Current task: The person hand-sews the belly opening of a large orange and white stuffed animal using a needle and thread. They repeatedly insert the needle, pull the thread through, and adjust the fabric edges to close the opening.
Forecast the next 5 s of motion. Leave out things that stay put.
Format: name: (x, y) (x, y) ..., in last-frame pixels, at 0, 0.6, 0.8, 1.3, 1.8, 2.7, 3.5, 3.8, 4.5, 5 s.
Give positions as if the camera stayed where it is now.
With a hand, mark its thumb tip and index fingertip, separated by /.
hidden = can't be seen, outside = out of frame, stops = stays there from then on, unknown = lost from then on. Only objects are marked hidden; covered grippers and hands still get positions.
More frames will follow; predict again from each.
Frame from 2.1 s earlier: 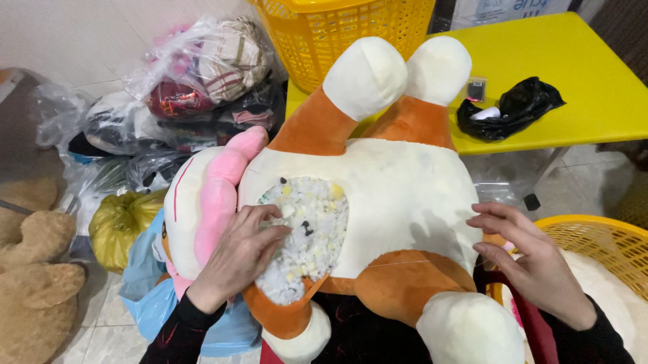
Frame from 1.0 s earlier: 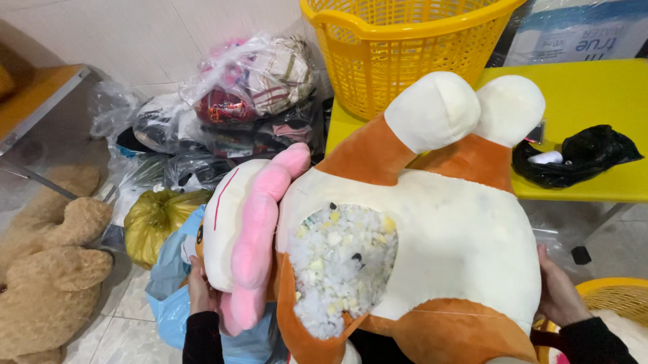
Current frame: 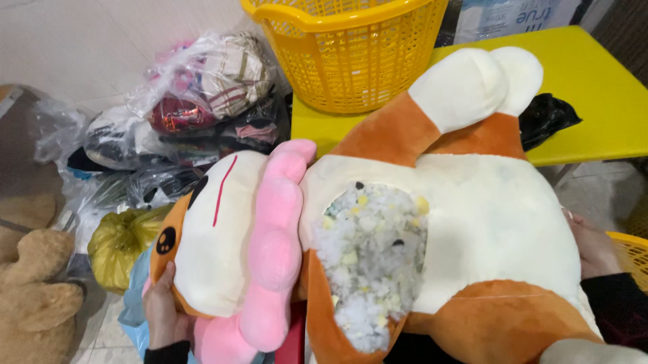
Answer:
large orange and white stuffed animal: (415, 227) (420, 208) (420, 218) (399, 214) (390, 213) stops
sewing needle with white thread: hidden hidden hidden (328, 185) hidden hidden hidden (278, 162) (289, 153) (223, 156)
left hand: (170, 261)/(172, 252) (188, 246)/(192, 240) (189, 247)/(195, 241) (185, 245)/(194, 239) (286, 293)/(289, 264) (363, 269)/(368, 222) (317, 197)/(320, 185) (290, 189)/(292, 180) (264, 144)/(269, 145) (211, 160)/(215, 156)
right hand: (564, 209)/(550, 209) (543, 212)/(535, 211) (531, 215)/(525, 213) (529, 237)/(528, 235) (452, 267)/(438, 214) (409, 271)/(401, 219) (406, 240)/(397, 203) (407, 212)/(404, 193) (386, 211)/(378, 215) (567, 188)/(550, 180)

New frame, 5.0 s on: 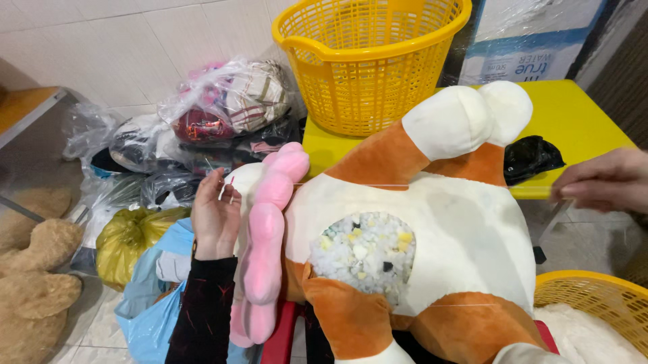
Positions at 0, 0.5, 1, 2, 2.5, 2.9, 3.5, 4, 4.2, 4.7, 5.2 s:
sewing needle with white thread: (221, 174) (298, 188) (326, 186) (345, 206) (367, 208) (368, 206) (362, 208) (362, 210) (364, 210) (365, 210) (379, 218)
left hand: (214, 174)/(217, 171) (297, 199)/(298, 193) (322, 185)/(323, 185) (345, 207)/(348, 198) (289, 176)/(289, 178) (261, 164)/(257, 164) (366, 205)/(369, 198) (337, 187)/(337, 186) (330, 184)/(331, 183) (321, 184)/(321, 183) (352, 219)/(352, 191)
right hand: (538, 206)/(523, 198) (383, 189)/(366, 157) (342, 195)/(342, 202) (357, 213)/(357, 216) (390, 207)/(388, 211) (392, 203)/(390, 207) (380, 209)/(378, 212) (386, 208)/(382, 210) (387, 209)/(383, 212) (385, 214)/(384, 215) (392, 223)/(394, 222)

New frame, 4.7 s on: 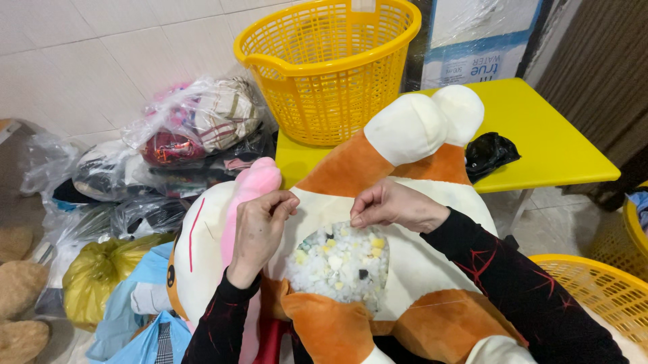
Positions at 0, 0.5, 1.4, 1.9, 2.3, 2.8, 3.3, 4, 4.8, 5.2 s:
sewing needle with white thread: (345, 221) (355, 228) (348, 235) (358, 235) (355, 235) (344, 237) (350, 236) (353, 241) (359, 242) (353, 259)
left hand: (292, 200)/(293, 200) (323, 232)/(320, 204) (340, 244)/(340, 235) (343, 247)/(350, 231) (342, 245)/(344, 239) (333, 242)/(335, 238) (336, 245)/(340, 233) (336, 242)/(341, 229) (347, 260)/(355, 252) (338, 269)/(348, 257)
right hand: (357, 224)/(356, 225) (362, 232)/(365, 231) (362, 241)/(359, 229) (366, 232)/(369, 231) (366, 231)/(369, 237) (359, 239)/(359, 241) (365, 241)/(360, 236) (366, 248)/(368, 251) (368, 241)/(361, 228) (360, 267)/(371, 260)

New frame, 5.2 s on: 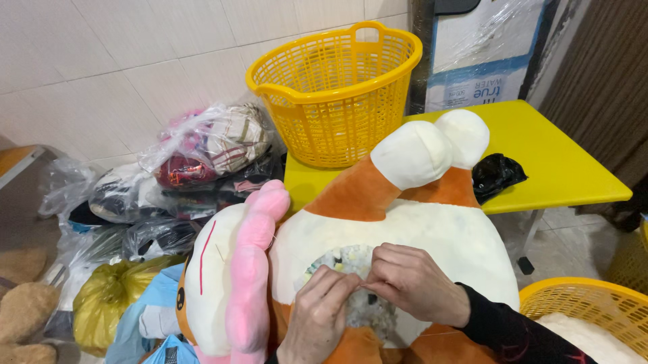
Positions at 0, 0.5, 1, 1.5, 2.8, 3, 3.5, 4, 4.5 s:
sewing needle with white thread: (361, 282) (364, 281) (374, 274) (305, 234) (337, 244) (332, 248) (332, 244) (343, 226) (336, 253)
left hand: (346, 292)/(356, 280) (342, 291)/(353, 282) (352, 291)/(359, 285) (297, 240)/(298, 232) (328, 243)/(332, 247) (331, 246)/(335, 248) (315, 248)/(317, 252) (299, 247)/(302, 253) (330, 265)/(330, 249)
right hand: (368, 290)/(379, 283) (373, 289)/(390, 283) (387, 259)/(390, 250) (486, 218)/(507, 199) (353, 238)/(338, 212) (330, 249)/(330, 236) (358, 230)/(367, 230) (388, 204)/(395, 207) (350, 260)/(339, 233)

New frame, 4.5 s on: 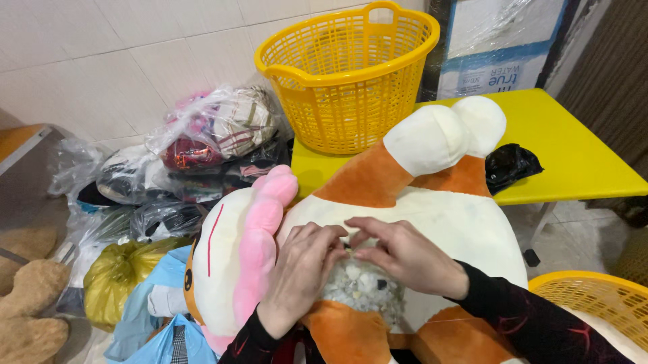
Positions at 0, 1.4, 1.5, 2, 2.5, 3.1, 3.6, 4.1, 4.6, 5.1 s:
sewing needle with white thread: (347, 243) (343, 247) (347, 248) (342, 256) (351, 255) (354, 247) (330, 259) (347, 257) (366, 245) (367, 243)
left hand: (341, 255)/(341, 239) (297, 229)/(311, 232) (268, 232)/(282, 233) (248, 218)/(203, 201) (343, 256)/(345, 251) (234, 278)/(243, 280) (110, 327)/(116, 323) (260, 261)/(262, 242) (351, 245)/(353, 245) (334, 240)/(335, 240)
right hand: (361, 251)/(350, 224) (361, 251)/(359, 255) (363, 252)/(362, 255) (350, 259)/(349, 261) (359, 255)/(356, 258) (384, 239)/(381, 241) (375, 253)/(372, 253) (370, 255)/(367, 258) (389, 247)/(383, 252) (395, 239)/(391, 243)

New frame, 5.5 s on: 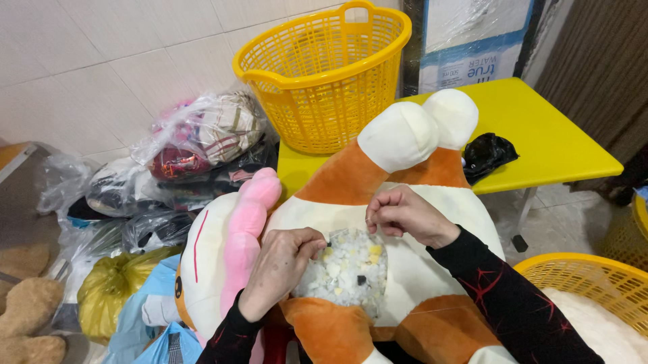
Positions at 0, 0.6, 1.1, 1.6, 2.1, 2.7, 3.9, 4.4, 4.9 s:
sewing needle with white thread: (347, 236) (361, 231) (363, 232) (351, 229) (344, 232) (343, 235) (342, 243) (333, 243) (325, 239)
left hand: (321, 242)/(321, 242) (357, 235)/(360, 225) (352, 239)/(351, 235) (332, 238)/(331, 242) (324, 240)/(321, 245) (324, 242)/(322, 245) (325, 249)/(326, 254) (319, 249)/(319, 255) (312, 247)/(309, 252)
right hand: (377, 220)/(373, 226) (365, 233)/(368, 235) (374, 229)/(372, 231) (393, 214)/(392, 220) (428, 192)/(429, 203) (443, 209)/(441, 206) (360, 240)/(365, 245) (392, 216)/(392, 222) (398, 209)/(400, 213)

